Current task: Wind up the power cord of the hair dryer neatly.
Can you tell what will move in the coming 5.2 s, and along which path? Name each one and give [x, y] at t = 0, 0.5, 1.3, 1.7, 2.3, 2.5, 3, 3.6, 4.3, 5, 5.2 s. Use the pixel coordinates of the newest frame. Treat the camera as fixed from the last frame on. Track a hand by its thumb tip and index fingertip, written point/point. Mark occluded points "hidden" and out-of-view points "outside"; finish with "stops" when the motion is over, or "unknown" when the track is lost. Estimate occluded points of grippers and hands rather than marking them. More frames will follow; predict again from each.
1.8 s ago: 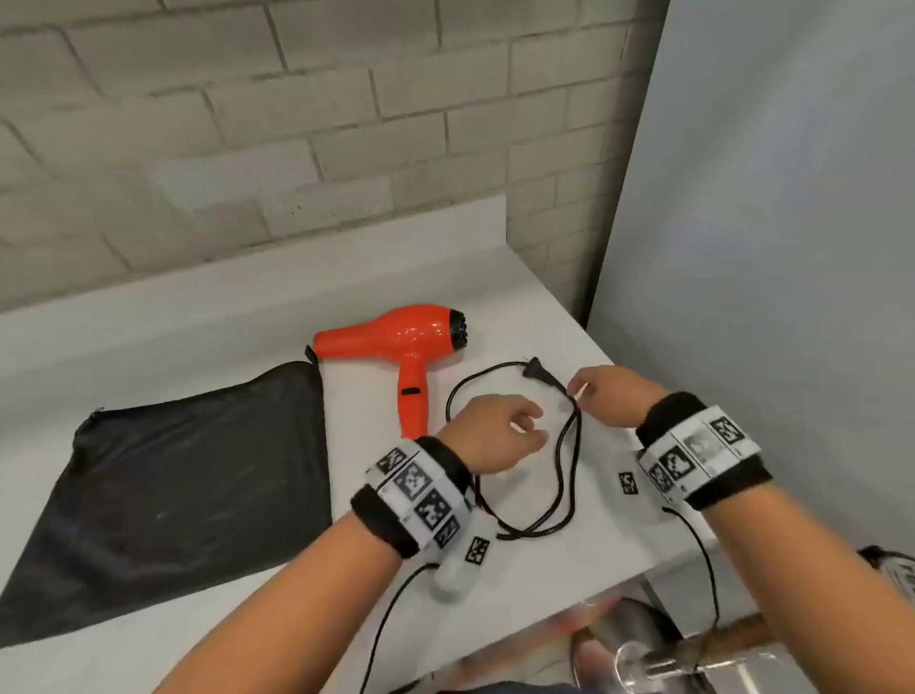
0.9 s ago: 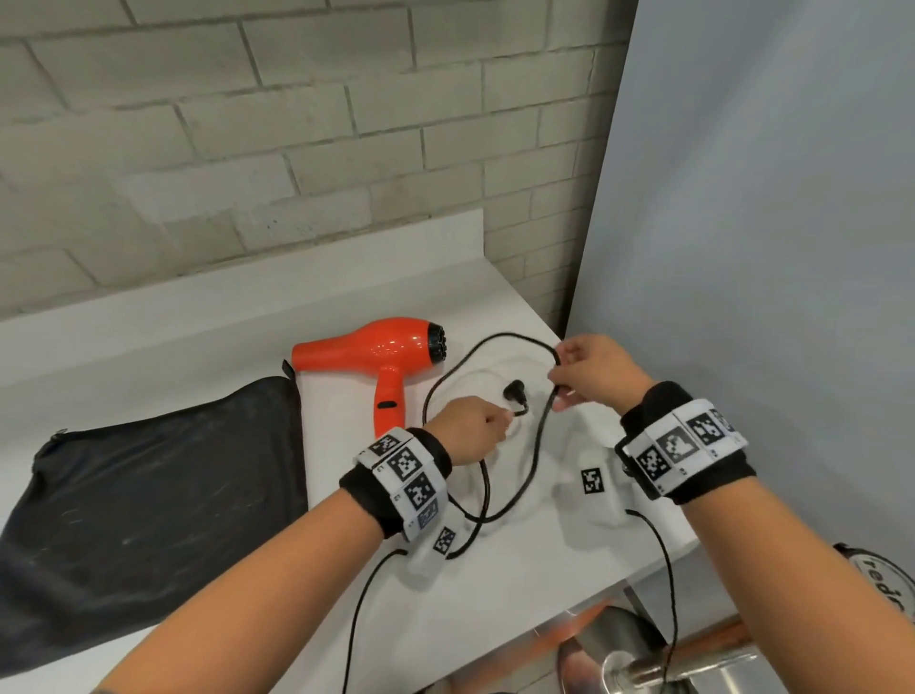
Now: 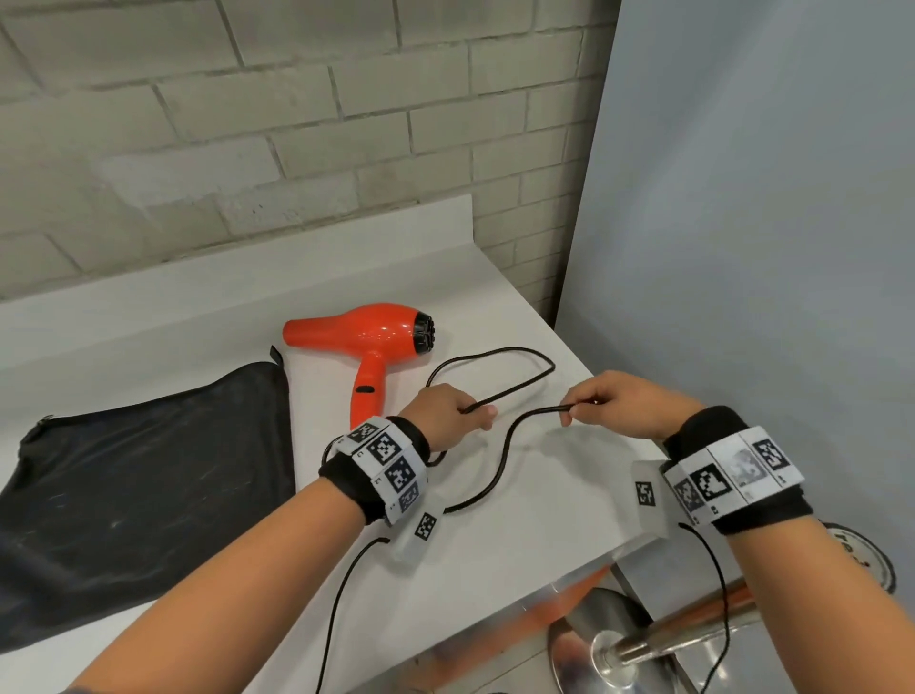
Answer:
red hair dryer: [375, 338] [375, 338] [375, 338] [375, 338] [347, 343] [342, 346] [320, 399] [341, 393] [349, 356] [374, 371] [356, 365]
black power cord: [508, 401] [484, 396] [488, 362] [502, 428] [477, 430] [449, 416] [431, 402] [433, 326] [402, 185] [393, 264] [389, 230]
left hand: [495, 407]/[484, 434] [450, 382]/[467, 389] [448, 280]/[466, 286] [456, 431]/[465, 428] [390, 430]/[391, 410] [384, 398]/[402, 395] [380, 379]/[407, 344] [386, 286]/[388, 280] [381, 174]/[384, 222] [387, 202]/[408, 194] [375, 163]/[432, 232]
right hand: [567, 407]/[562, 426] [500, 356]/[492, 373] [567, 399]/[569, 390] [578, 422]/[594, 415] [482, 439]/[487, 432] [451, 404]/[448, 381] [388, 349]/[377, 320] [407, 288]/[389, 278] [408, 177]/[413, 179] [420, 280]/[416, 283] [398, 221]/[401, 228]

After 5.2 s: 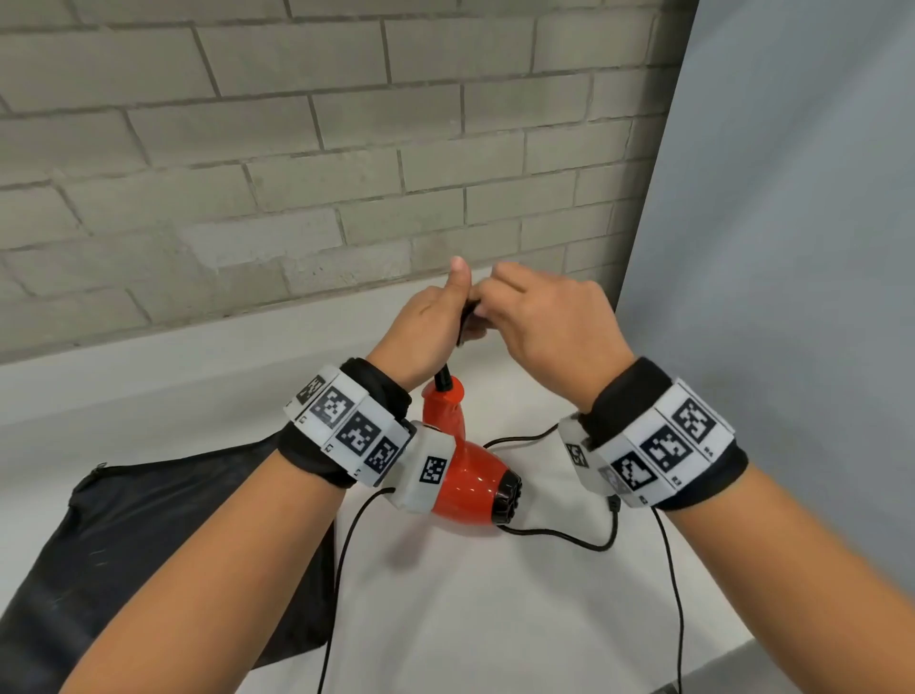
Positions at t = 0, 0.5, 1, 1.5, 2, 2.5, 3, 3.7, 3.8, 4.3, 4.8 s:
black power cord: [469, 315] [472, 317] [450, 317] [472, 326] [479, 335] [455, 304] [457, 300] [471, 316] stops
left hand: [459, 251]/[509, 317] [463, 275]/[494, 304] [435, 276]/[472, 270] [466, 268]/[509, 313] [469, 301]/[502, 327] [429, 282]/[472, 280] [453, 283]/[478, 276] [448, 272]/[493, 302] [449, 274]/[493, 303] [454, 302]/[463, 266] [461, 303]/[468, 270]
right hand: [480, 308]/[477, 311] [496, 287]/[475, 288] [477, 404]/[466, 368] [490, 298]/[479, 290] [494, 304]/[472, 301] [508, 358]/[478, 329] [516, 380]/[488, 365] [494, 303]/[468, 304] [487, 299]/[469, 309] [492, 292]/[477, 309] [491, 297]/[493, 329]

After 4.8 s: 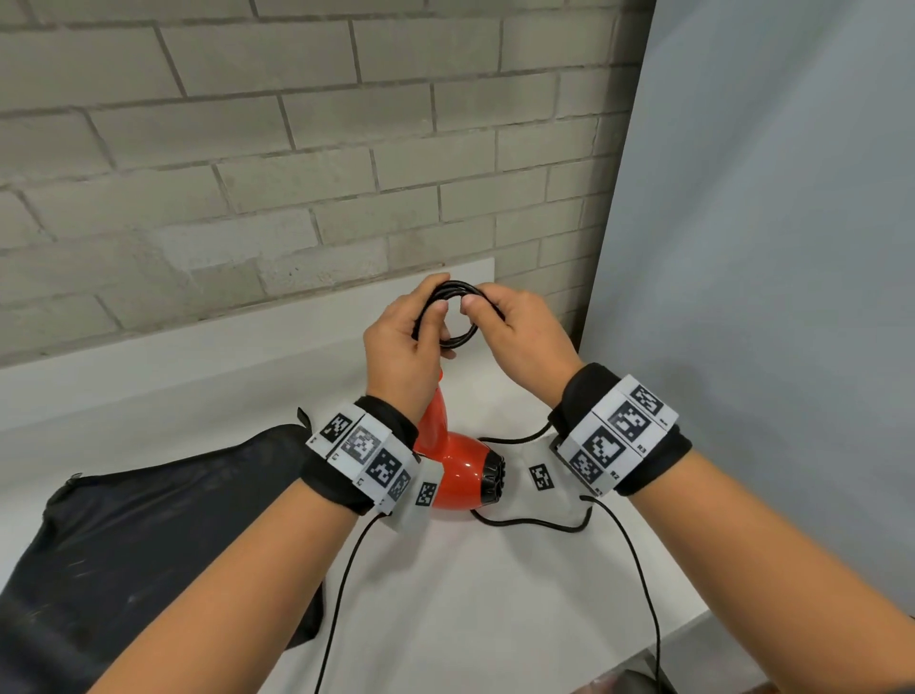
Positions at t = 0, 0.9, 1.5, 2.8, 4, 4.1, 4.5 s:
red hair dryer: [449, 462] [456, 466] [453, 463] [452, 441] [452, 448] stops
right hand: [464, 291]/[467, 322] [597, 532]/[577, 514] [633, 418]/[628, 436] [459, 306]/[477, 314] [532, 400]/[521, 388] [491, 374]/[476, 343] [463, 347]/[453, 358]

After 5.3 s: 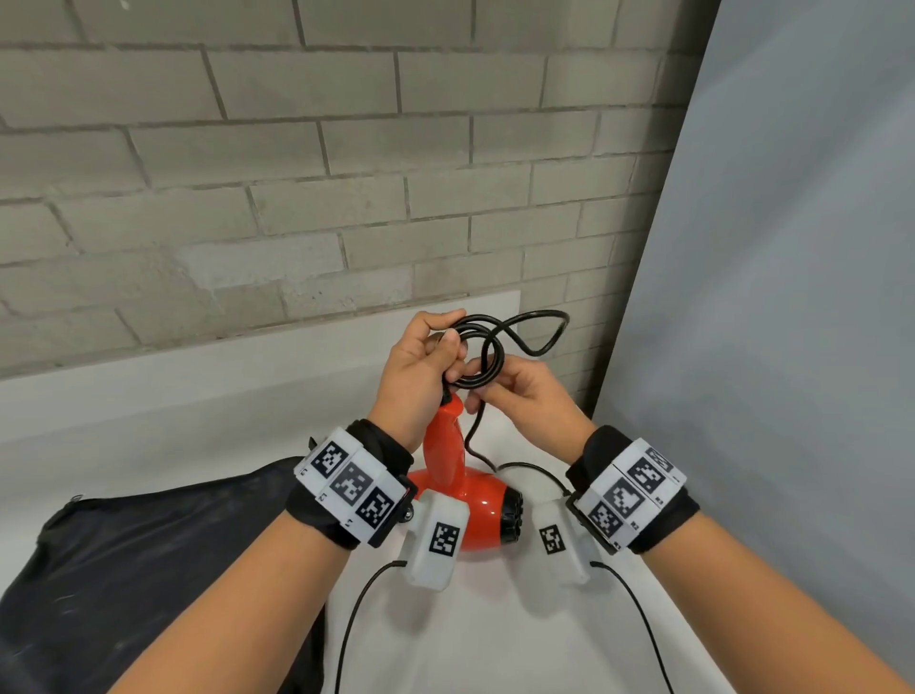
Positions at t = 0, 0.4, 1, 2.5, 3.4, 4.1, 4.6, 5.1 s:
red hair dryer: [466, 498] [458, 505] [461, 508] [450, 507] [453, 513] [464, 512] stops
black power cord: [482, 349] [475, 367] [486, 372] [465, 371] [470, 366] stops
left hand: [452, 333]/[469, 318] [447, 340]/[467, 331] [465, 348]/[491, 342] [445, 340]/[470, 341] [470, 339]/[487, 334] [465, 339]/[480, 321] [473, 339]/[491, 320] [464, 332]/[482, 316]
right hand: [474, 386]/[455, 376] [517, 418]/[506, 424] [503, 376]/[497, 391] [479, 379]/[456, 377] [474, 302]/[470, 314] [582, 482]/[593, 470] [578, 494]/[595, 485] [644, 366]/[618, 338]

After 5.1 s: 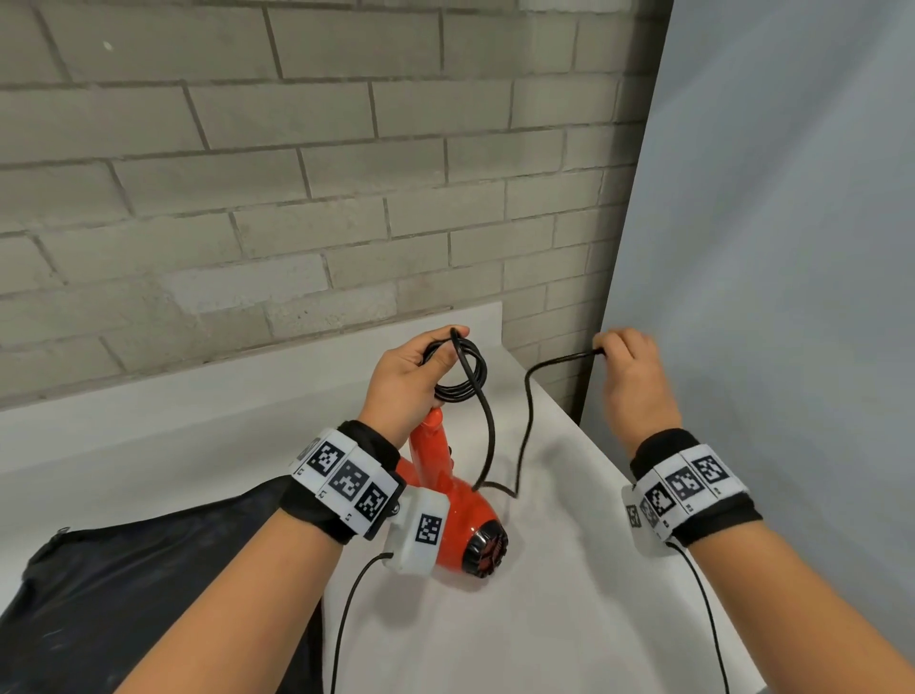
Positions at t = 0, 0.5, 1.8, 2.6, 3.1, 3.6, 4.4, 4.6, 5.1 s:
left hand: [447, 341]/[464, 325] [458, 334]/[472, 326] [471, 343]/[487, 335] [453, 335]/[473, 321] [463, 340]/[476, 323] [463, 347]/[477, 336] [474, 352]/[486, 333] stops
right hand: [621, 366]/[594, 340] [483, 378]/[480, 363] [557, 438]/[552, 444] [533, 459]/[532, 463] [478, 395]/[469, 406] [495, 394]/[474, 384] [489, 325]/[479, 330] [492, 323]/[480, 319] [486, 334]/[477, 336]

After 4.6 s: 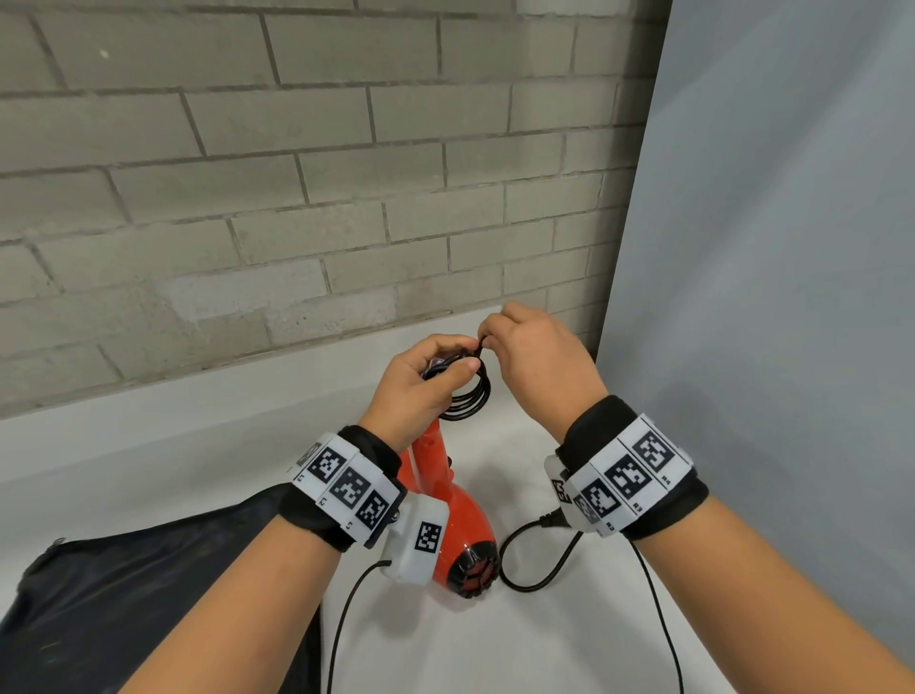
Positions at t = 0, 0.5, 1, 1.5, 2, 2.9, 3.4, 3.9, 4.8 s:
left hand: [471, 360]/[481, 341] [470, 359]/[482, 343] [462, 352]/[470, 332] [463, 349]/[462, 317] [453, 342]/[454, 317] [470, 352]/[473, 321] [453, 342]/[467, 331] [450, 340]/[462, 325] [443, 345]/[461, 336]
right hand: [491, 328]/[478, 325] [485, 340]/[475, 342] [569, 460]/[551, 460] [567, 523]/[549, 509] [541, 392]/[532, 386] [468, 382]/[463, 372] [480, 391]/[465, 370] [491, 433]/[478, 396] [471, 424]/[458, 393]

